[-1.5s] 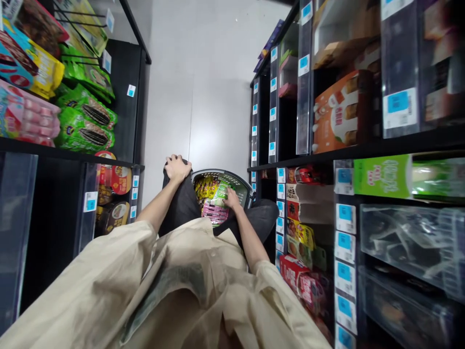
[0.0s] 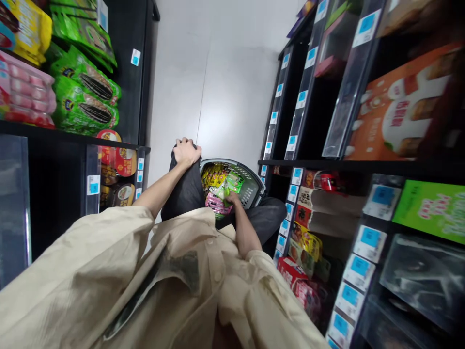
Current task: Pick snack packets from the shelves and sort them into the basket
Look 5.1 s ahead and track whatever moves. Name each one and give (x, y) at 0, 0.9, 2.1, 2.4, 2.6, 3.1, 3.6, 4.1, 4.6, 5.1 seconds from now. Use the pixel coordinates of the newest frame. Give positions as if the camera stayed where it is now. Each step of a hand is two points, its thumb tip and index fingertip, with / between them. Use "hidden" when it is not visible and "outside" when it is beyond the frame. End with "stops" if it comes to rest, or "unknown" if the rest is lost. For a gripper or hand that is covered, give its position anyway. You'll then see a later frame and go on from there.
green and white snack packet: (232, 185) (290, 209) (283, 206) (255, 198) (266, 207) (292, 241) (287, 233) (286, 235) (287, 229) (270, 236)
left hand: (197, 147)/(193, 144) (194, 143)/(186, 140) (225, 192)/(224, 186) (241, 218)/(230, 218) (249, 233)/(235, 233) (261, 275)/(254, 273) (259, 266)/(249, 262) (254, 262)/(248, 261) (249, 251)/(280, 251) (247, 246)/(251, 240)
right hand: (222, 192)/(225, 191) (277, 215)/(272, 211) (275, 220)/(263, 215) (250, 223)/(235, 220) (268, 235)/(249, 235) (287, 278)/(255, 274) (285, 273)/(253, 264) (285, 277)/(254, 270) (263, 261)/(256, 256) (247, 268)/(251, 261)

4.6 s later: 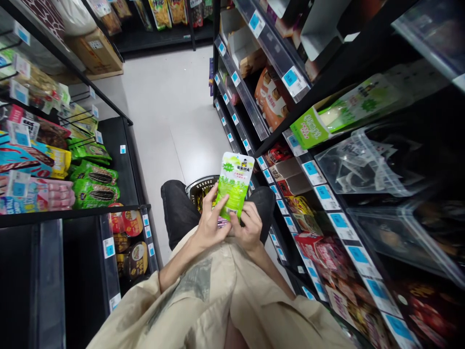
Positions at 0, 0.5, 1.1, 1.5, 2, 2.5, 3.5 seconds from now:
green and white snack packet: (234, 185) (226, 195) (239, 199) (243, 210) (242, 210) (244, 211) (243, 219)
left hand: (228, 218)/(229, 196) (220, 211)/(219, 205) (225, 213)/(220, 219) (224, 227)/(221, 231) (223, 227)/(221, 233) (223, 223)/(220, 228) (225, 234)/(227, 245)
right hand: (232, 213)/(228, 214) (221, 222)/(222, 216) (242, 205)/(240, 212) (243, 216)/(238, 223) (243, 215)/(239, 223) (256, 209)/(232, 208) (249, 210)/(244, 209)

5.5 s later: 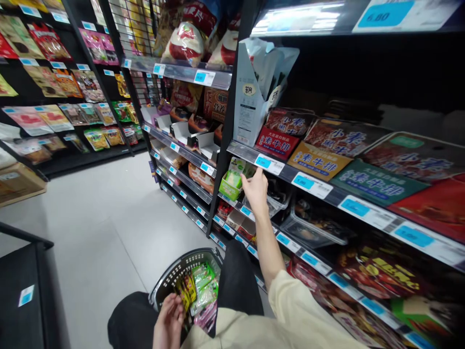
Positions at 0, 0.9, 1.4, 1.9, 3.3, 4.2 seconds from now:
left hand: (175, 301)/(174, 297) (237, 193)/(222, 175) (238, 192)/(223, 175) (239, 194)/(223, 175) (144, 298)/(125, 301) (143, 296)/(125, 300)

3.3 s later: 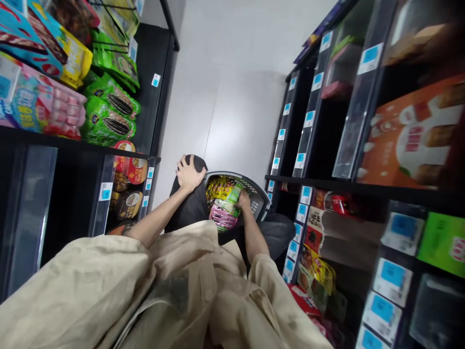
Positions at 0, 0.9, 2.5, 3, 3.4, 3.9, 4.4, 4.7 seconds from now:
green and white snack packet: hidden hidden (238, 204) (252, 213) (273, 226) outside outside hidden
green and white snack packet: hidden hidden (239, 210) (256, 220) (282, 233) outside outside outside
right hand: (235, 199)/(239, 193) (233, 200)/(238, 194) (239, 208)/(243, 209) unknown

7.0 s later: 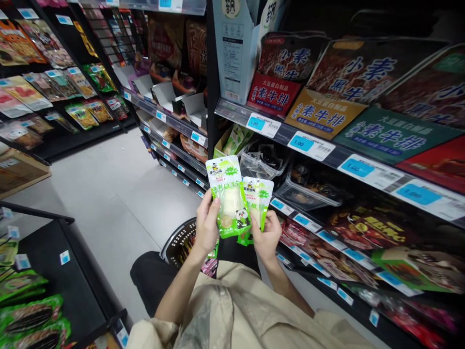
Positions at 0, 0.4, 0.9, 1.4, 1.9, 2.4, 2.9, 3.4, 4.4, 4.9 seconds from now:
green and white snack packet: (228, 196) (144, 211) (112, 236) (108, 239) (108, 238) (107, 237) (174, 198) (175, 196) (224, 136) (238, 144)
green and white snack packet: (256, 208) (227, 228) (228, 226) (229, 226) (228, 226) (228, 226) (229, 228) (228, 227) (226, 222) (226, 222)
left hand: (218, 196)/(220, 186) (151, 205)/(171, 196) (118, 225)/(129, 218) (108, 229)/(133, 226) (114, 226)/(131, 230) (115, 225)/(133, 222) (156, 207)/(165, 210) (162, 206)/(171, 206) (222, 134)/(222, 132) (235, 148)/(234, 149)
right hand: (249, 214)/(257, 220) (227, 229)/(233, 226) (228, 228)/(234, 226) (228, 228)/(234, 225) (227, 227)/(234, 225) (227, 228)/(234, 225) (227, 227)/(232, 226) (227, 226)/(232, 227) (229, 223)/(230, 226) (229, 222)/(229, 224)

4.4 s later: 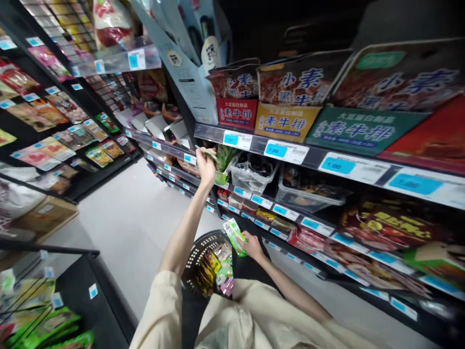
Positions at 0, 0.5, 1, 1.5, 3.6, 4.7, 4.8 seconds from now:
green and white snack packet: (211, 155) (227, 159) (222, 156) (220, 156) hidden hidden hidden
green and white snack packet: (235, 237) (236, 236) (235, 234) (236, 235) (223, 256) hidden hidden
dark plastic shopping basket: (209, 265) (209, 265) (209, 265) (209, 265) (223, 310) hidden hidden
left hand: (208, 154)/(208, 152) (224, 163)/(224, 163) (226, 163)/(224, 163) (225, 165)/(222, 171) (189, 287)/(186, 283) unknown
right hand: (238, 237)/(240, 240) (238, 236)/(239, 238) (239, 237)/(239, 237) (238, 236)/(239, 236) (227, 256)/(229, 253) unknown

